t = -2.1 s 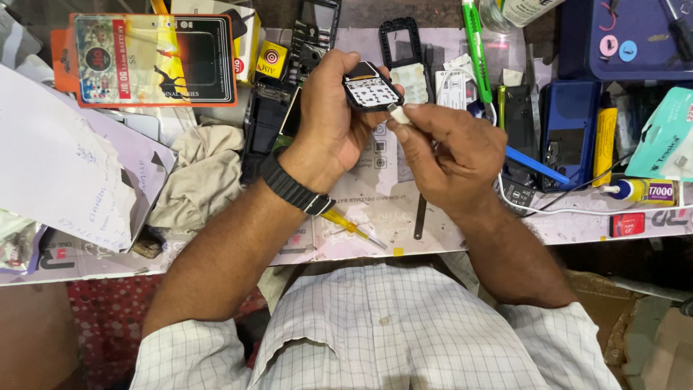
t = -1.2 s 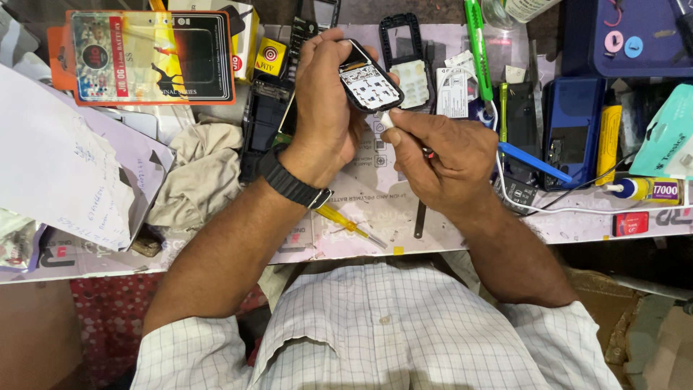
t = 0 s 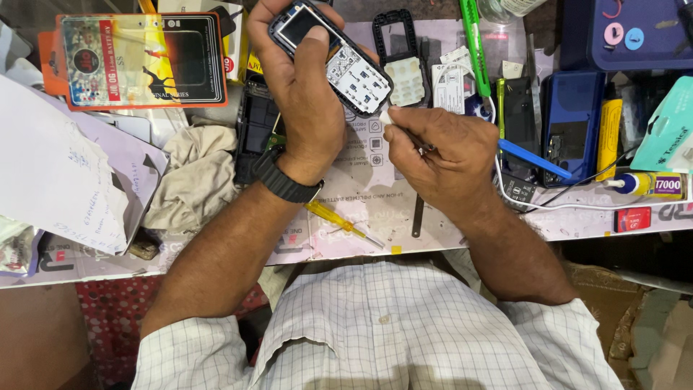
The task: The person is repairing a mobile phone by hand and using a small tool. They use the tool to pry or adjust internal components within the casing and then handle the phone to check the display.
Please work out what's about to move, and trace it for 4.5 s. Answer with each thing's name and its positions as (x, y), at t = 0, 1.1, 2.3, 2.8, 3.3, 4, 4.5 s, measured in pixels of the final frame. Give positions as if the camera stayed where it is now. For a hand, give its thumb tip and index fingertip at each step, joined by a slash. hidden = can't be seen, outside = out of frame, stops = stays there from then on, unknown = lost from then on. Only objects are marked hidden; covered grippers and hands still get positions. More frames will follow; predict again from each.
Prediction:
white charging cable with plug: (386, 116) (386, 112) (376, 129) (368, 131) (374, 133) (370, 129) (371, 127)
left hand: (319, 36)/(294, 3) (322, 31)/(281, 1) (296, 39)/outside (279, 18)/outside (280, 22)/outside (276, 22)/outside (288, 25)/outside
right hand: (390, 126)/(394, 111) (392, 121)/(393, 108) (402, 128)/(424, 91) (361, 150)/(389, 128) (362, 139)/(384, 131) (366, 146)/(388, 124) (366, 139)/(388, 120)

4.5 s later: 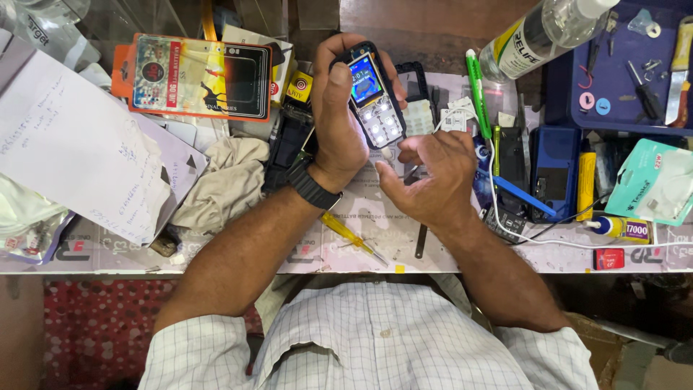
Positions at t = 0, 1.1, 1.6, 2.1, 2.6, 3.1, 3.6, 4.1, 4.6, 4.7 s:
black keypad phone without front cover: (372, 97) (373, 97) (373, 100) (366, 106) (367, 108) (353, 99) (354, 99) stops
left hand: (339, 67)/(363, 45) (339, 64)/(366, 47) (336, 66)/(363, 48) (326, 71)/(362, 79) (326, 72)/(364, 82) (312, 57)/(348, 67) (314, 56)/(350, 69) (316, 60)/(352, 68) (322, 60)/(351, 61) (320, 60)/(349, 59)

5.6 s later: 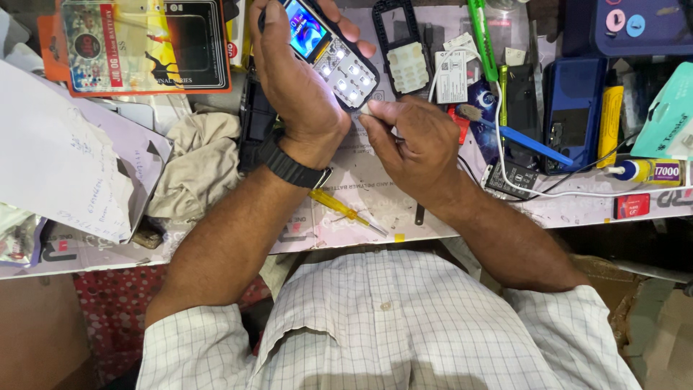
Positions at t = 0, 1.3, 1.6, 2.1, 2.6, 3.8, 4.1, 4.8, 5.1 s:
black keypad phone without front cover: (325, 50) (344, 49) (344, 47) (339, 45) (341, 46) (343, 41) (330, 36) (341, 43) (341, 42)
white charging cable with plug: (366, 109) (376, 119) (376, 116) (377, 111) (383, 109) (387, 105) (383, 98) (383, 102) (380, 104)
left hand: (269, 3)/(304, 0) (290, 10)/outside (288, 8)/outside outside outside outside outside outside outside
right hand: (365, 118)/(376, 107) (378, 119)/(407, 84) (374, 122)/(399, 93) (365, 116)/(392, 102) (372, 109)/(390, 106) (383, 105)/(392, 103) (382, 110)/(383, 104) (382, 106)/(382, 109) (388, 107)/(396, 88)

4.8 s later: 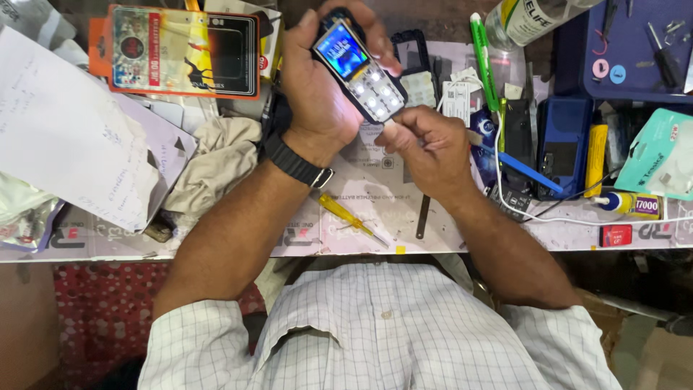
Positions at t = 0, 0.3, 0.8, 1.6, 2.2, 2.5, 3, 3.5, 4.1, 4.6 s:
left hand: (307, 14)/(362, 22) (309, 14)/(368, 22) (314, 13)/(371, 20) (317, 13)/(372, 17) (319, 12)/(374, 18) (320, 13)/(374, 17) (323, 18)/(375, 22) (327, 17)/(377, 27) (326, 18)/(376, 26) (322, 15)/(374, 23)
right hand: (390, 129)/(389, 132) (395, 130)/(402, 114) (395, 126)/(402, 115) (392, 130)/(400, 119) (387, 132)/(396, 129) (386, 121)/(385, 136) (385, 127)/(382, 137) (383, 128)/(382, 138) (381, 128)/(380, 138) (379, 130)/(380, 132)

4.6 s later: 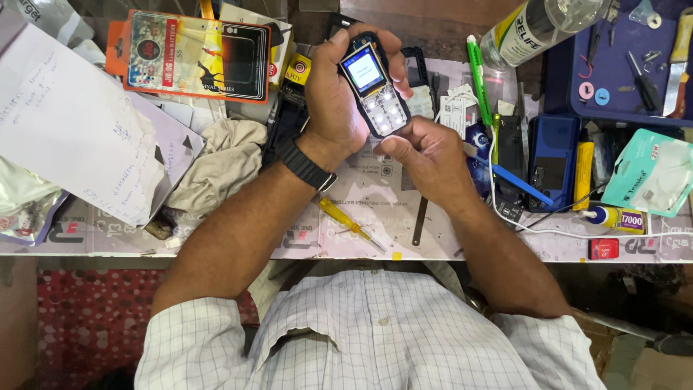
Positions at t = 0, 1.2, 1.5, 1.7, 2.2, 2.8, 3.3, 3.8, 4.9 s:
left hand: (339, 33)/(387, 44) (330, 28)/(379, 41) (331, 26)/(382, 39) (333, 20)/(384, 35) (338, 22)/(387, 37) (340, 22)/(388, 38) (340, 21)/(388, 36) (340, 22)/(389, 37) (335, 17)/(382, 33)
right hand: (385, 142)/(385, 145) (394, 140)/(396, 107) stops

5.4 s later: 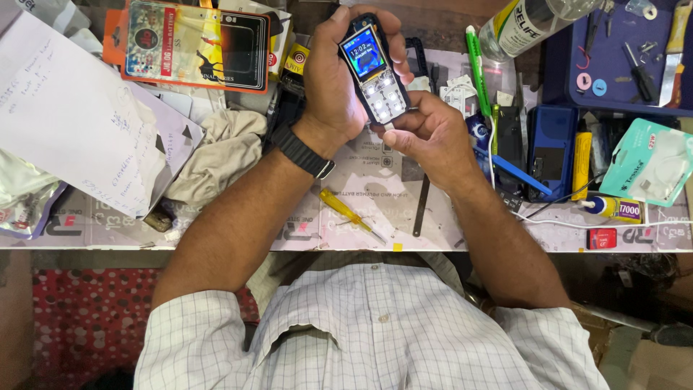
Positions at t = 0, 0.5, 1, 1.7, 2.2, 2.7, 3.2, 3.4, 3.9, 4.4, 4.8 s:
left hand: (339, 8)/(387, 25) (342, 11)/(389, 27) (345, 13)/(390, 29) (349, 13)/(394, 32) (351, 15)/(393, 33) (351, 20)/(394, 38) (352, 24)/(392, 41) (352, 25)/(391, 40) (352, 26)/(389, 42) (352, 26)/(390, 42) (351, 18)/(391, 38)

